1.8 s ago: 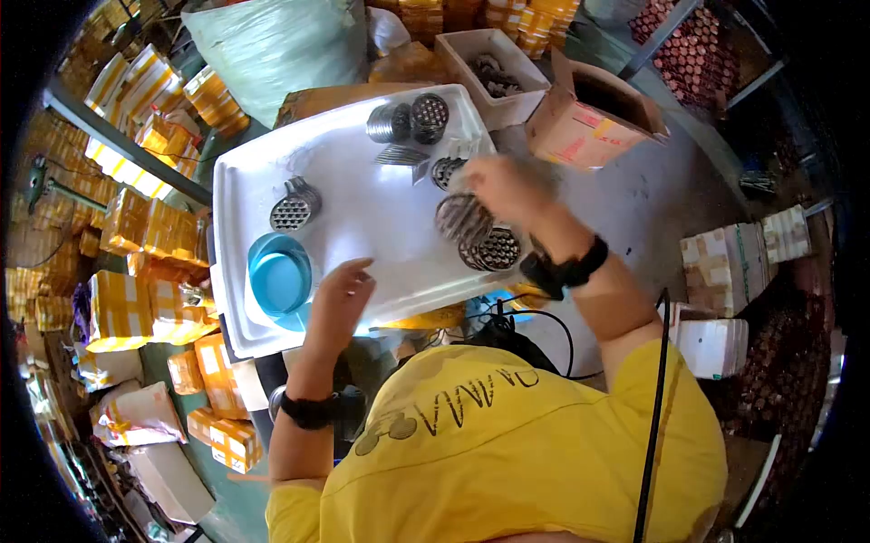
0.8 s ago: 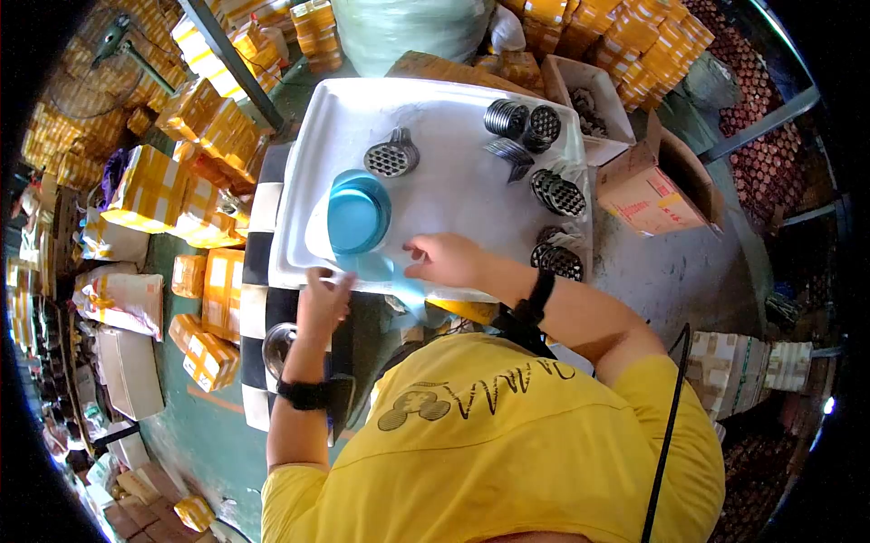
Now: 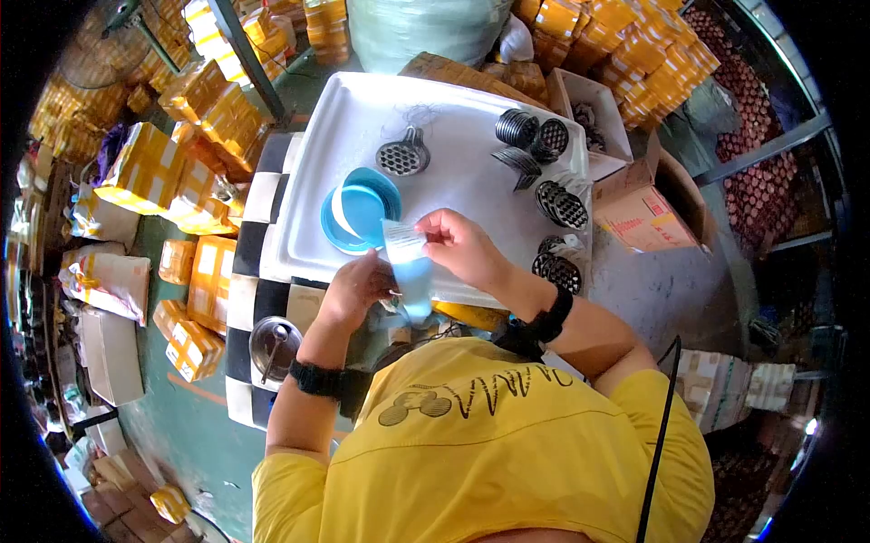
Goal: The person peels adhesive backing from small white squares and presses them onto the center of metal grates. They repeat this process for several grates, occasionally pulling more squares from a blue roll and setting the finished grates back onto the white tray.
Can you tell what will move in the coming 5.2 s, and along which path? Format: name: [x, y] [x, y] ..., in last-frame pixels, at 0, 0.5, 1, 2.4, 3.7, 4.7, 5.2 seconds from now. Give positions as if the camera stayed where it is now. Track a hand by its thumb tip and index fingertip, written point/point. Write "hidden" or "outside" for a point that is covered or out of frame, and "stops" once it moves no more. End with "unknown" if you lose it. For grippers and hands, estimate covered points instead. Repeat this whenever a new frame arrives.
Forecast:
round metal grate: [397, 157] [397, 157] [397, 157] [408, 165] [460, 269] [461, 275] [473, 272]
blue label roll strip: [405, 258] [400, 253] [402, 252] [368, 223] stops
white square label: hidden hidden [409, 258] [539, 203] [492, 230] [470, 225] [474, 216]
left hand: [369, 250]/[397, 263] [379, 232]/[404, 229] [375, 224]/[400, 224] [385, 152]/[396, 150] [458, 253]/[473, 237] [458, 254]/[476, 239] [461, 252]/[472, 232]
right hand: [423, 246]/[415, 228] [412, 251]/[403, 220] [421, 239]/[416, 233] [549, 220]/[547, 204] [510, 243]/[501, 225] [492, 230]/[490, 227] [485, 217]/[489, 211]

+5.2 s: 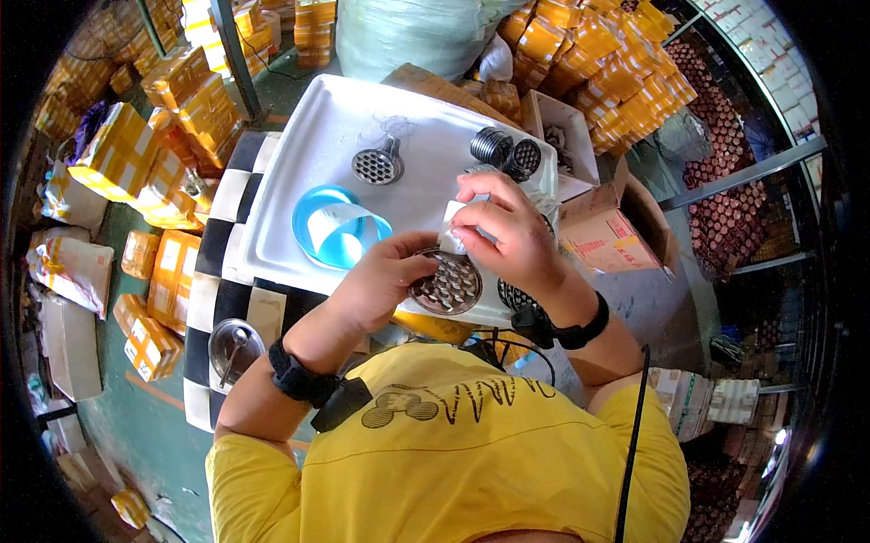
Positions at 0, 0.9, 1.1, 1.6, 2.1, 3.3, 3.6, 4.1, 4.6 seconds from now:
round metal grate: [446, 282] [445, 277] [444, 275] [452, 272] [460, 279] [452, 281] [454, 281] [455, 298] [443, 288]
white square label: [453, 227] [448, 221] [450, 220] [460, 212] [466, 210] [460, 218] [462, 220] [463, 230] [454, 233]
left hand: [435, 262]/[446, 243] [434, 254]/[447, 241] [436, 247]/[449, 236] [442, 243]/[454, 233] [448, 236]/[449, 237] [435, 241]/[433, 243] [438, 245]/[432, 241] [437, 237]/[432, 236] [428, 251]/[429, 255]
right hand: [463, 229]/[468, 223] [461, 221]/[466, 210] [463, 217]/[468, 208] [470, 212]/[472, 203] [471, 216]/[478, 208] [453, 227]/[454, 218] [456, 228]/[456, 224] [442, 246]/[446, 244] [448, 235]/[451, 235]

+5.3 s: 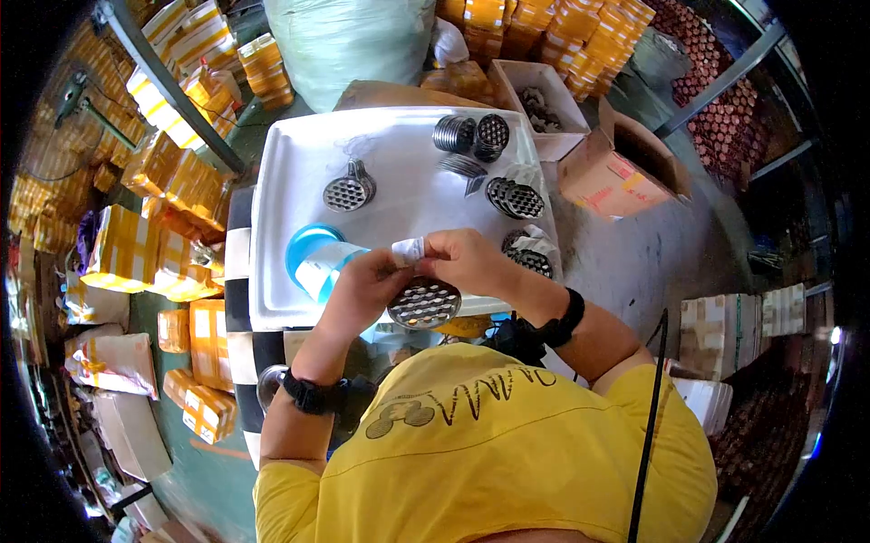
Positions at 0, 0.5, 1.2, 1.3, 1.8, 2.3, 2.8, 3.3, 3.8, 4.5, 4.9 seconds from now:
round metal grate: [424, 303] [444, 308] [528, 266] [542, 234] [531, 216] [521, 199] stops
blue label roll strip: [324, 267] [324, 267] [324, 267] [324, 267] [324, 267] [347, 263] [406, 264] [347, 246] [355, 255] [344, 263] [344, 263]
white square label: [408, 250] [445, 266] [536, 231] [553, 203] [539, 188] [526, 175] stops
white square label: hidden hidden hidden hidden hidden hidden hidden hidden [376, 287] [500, 211] [613, 219]
left hand: [413, 270]/[412, 271] [442, 276]/[435, 279] [428, 274]/[429, 276] [413, 269]/[416, 272] [297, 295]/[292, 298] [362, 307]/[362, 293] [356, 279]/[355, 265] [330, 242]/[329, 235] [344, 253]/[362, 249] [325, 195]/[315, 197] [341, 186]/[326, 199]
right hand: [418, 269]/[420, 261] [447, 261]/[444, 255] [545, 231]/[548, 224] [560, 202]/[562, 197] [495, 190]/[494, 185] [362, 289]/[367, 265] [388, 264]/[387, 284] [391, 275]/[385, 249] [389, 274]/[382, 267] [520, 222]/[532, 212] [623, 232]/[630, 218]

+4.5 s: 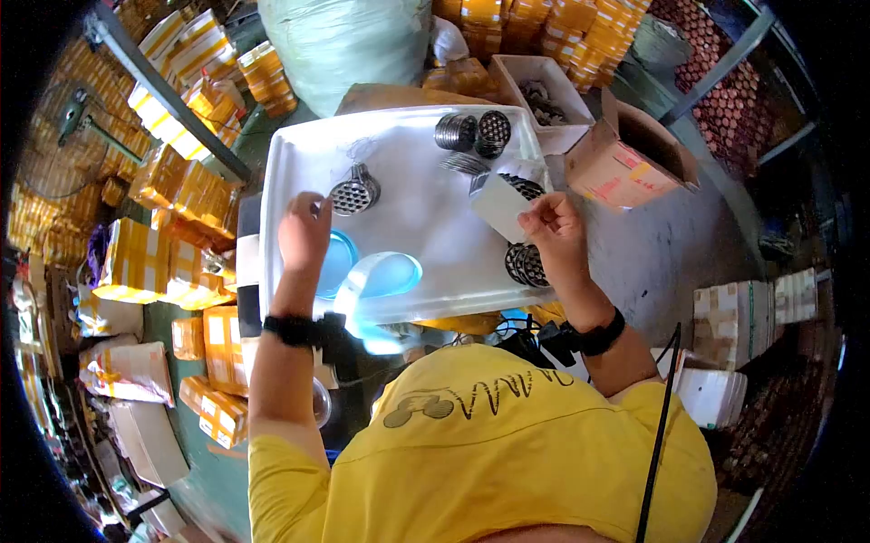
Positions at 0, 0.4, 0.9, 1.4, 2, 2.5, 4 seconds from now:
round metal grate: [351, 197] [357, 196] [347, 186] [410, 267] [410, 301] stops
white square label: [502, 208] [616, 210] [564, 198] [433, 212] [436, 247] [427, 253] [409, 253]
left hand: [329, 200]/[319, 202] [345, 190]/[331, 203] [320, 182]/[322, 185] [391, 255]/[405, 247] [404, 285]/[417, 257] [399, 285]/[411, 266] [400, 286]/[414, 265]
right hand: [522, 218]/[534, 207] [627, 223]/[634, 209] [578, 212]/[571, 206] [452, 216]/[444, 201] [454, 242]/[436, 220] [447, 255]/[429, 228] [422, 246]/[429, 237]

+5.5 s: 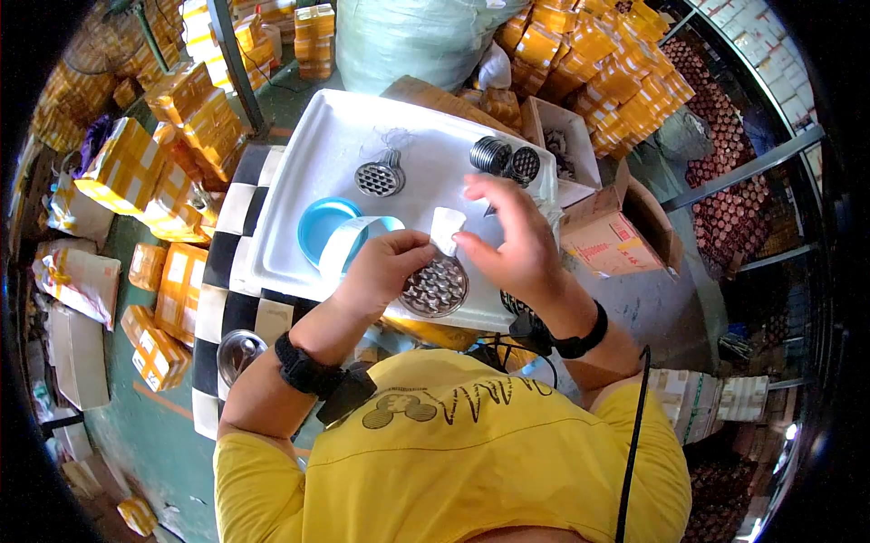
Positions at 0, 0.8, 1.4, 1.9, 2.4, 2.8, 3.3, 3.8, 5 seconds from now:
round metal grate: [435, 285] [443, 290] [443, 295] [449, 303] [438, 304] [435, 316] [449, 325] [453, 331] [535, 235]
white square label: [446, 229] [451, 235] [450, 239] [439, 246] [438, 252] [440, 266] [456, 279] [462, 292] [543, 213]
stack of labeled metal grates: [514, 303] [514, 303] [514, 303] [514, 303] [514, 303] [514, 303] [514, 303] [514, 303] [528, 290]
left hand: [434, 251]/[439, 253] [434, 264]/[446, 257] [443, 266]/[446, 260] [443, 259]/[438, 262] [428, 240]/[429, 253] [437, 259]/[434, 262] [454, 292]/[450, 287] [453, 299]/[446, 297] [516, 305]/[514, 264]
right hand: [463, 233]/[474, 191] [451, 243]/[463, 241] [452, 247]/[468, 248] [450, 243]/[454, 248] [438, 270]/[445, 268] [442, 283]/[447, 282] [470, 292]/[474, 282] [467, 295]/[468, 287] [525, 287]/[538, 268]

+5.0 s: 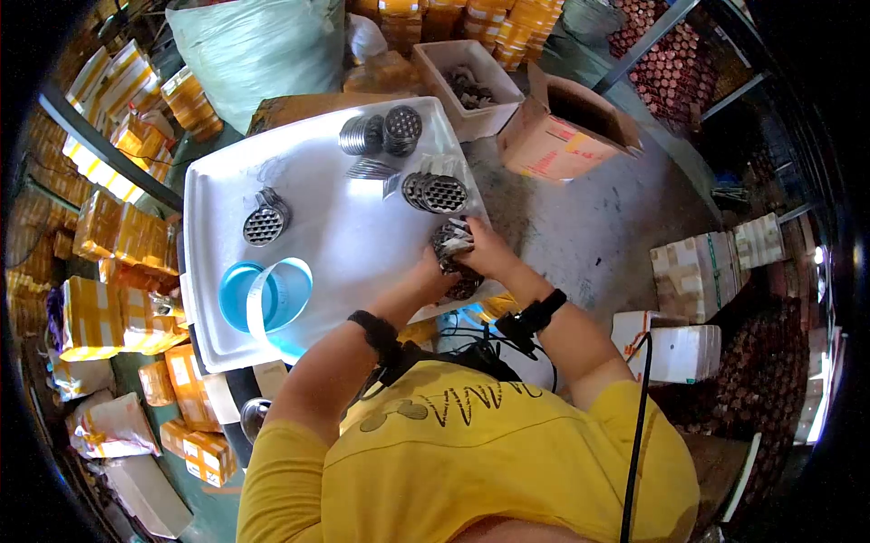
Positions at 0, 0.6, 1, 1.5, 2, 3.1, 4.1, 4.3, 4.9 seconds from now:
blue label roll strip: [272, 296] [272, 296] [272, 296] [272, 296] [272, 296] [272, 296] [272, 296] [272, 296] [295, 301]
stack of labeled metal grates: [457, 257] [443, 259] [412, 252] [368, 244] [394, 222] stops
left hand: [456, 273]/[436, 232] [435, 276]/[419, 248] [415, 248]/[397, 224] [367, 239]/[367, 229] [389, 218]/[367, 204] [349, 268]/[349, 257] [242, 364]/[242, 350] [222, 339]/[231, 338] [283, 324]/[261, 300]
right hand: [453, 254]/[460, 227] [441, 252]/[445, 221] [412, 251]/[425, 206] [416, 248]/[424, 207] [462, 259]/[469, 231] [446, 186]/[456, 159] [324, 170]/[321, 147] [329, 208]/[333, 206] [329, 317]/[326, 311]

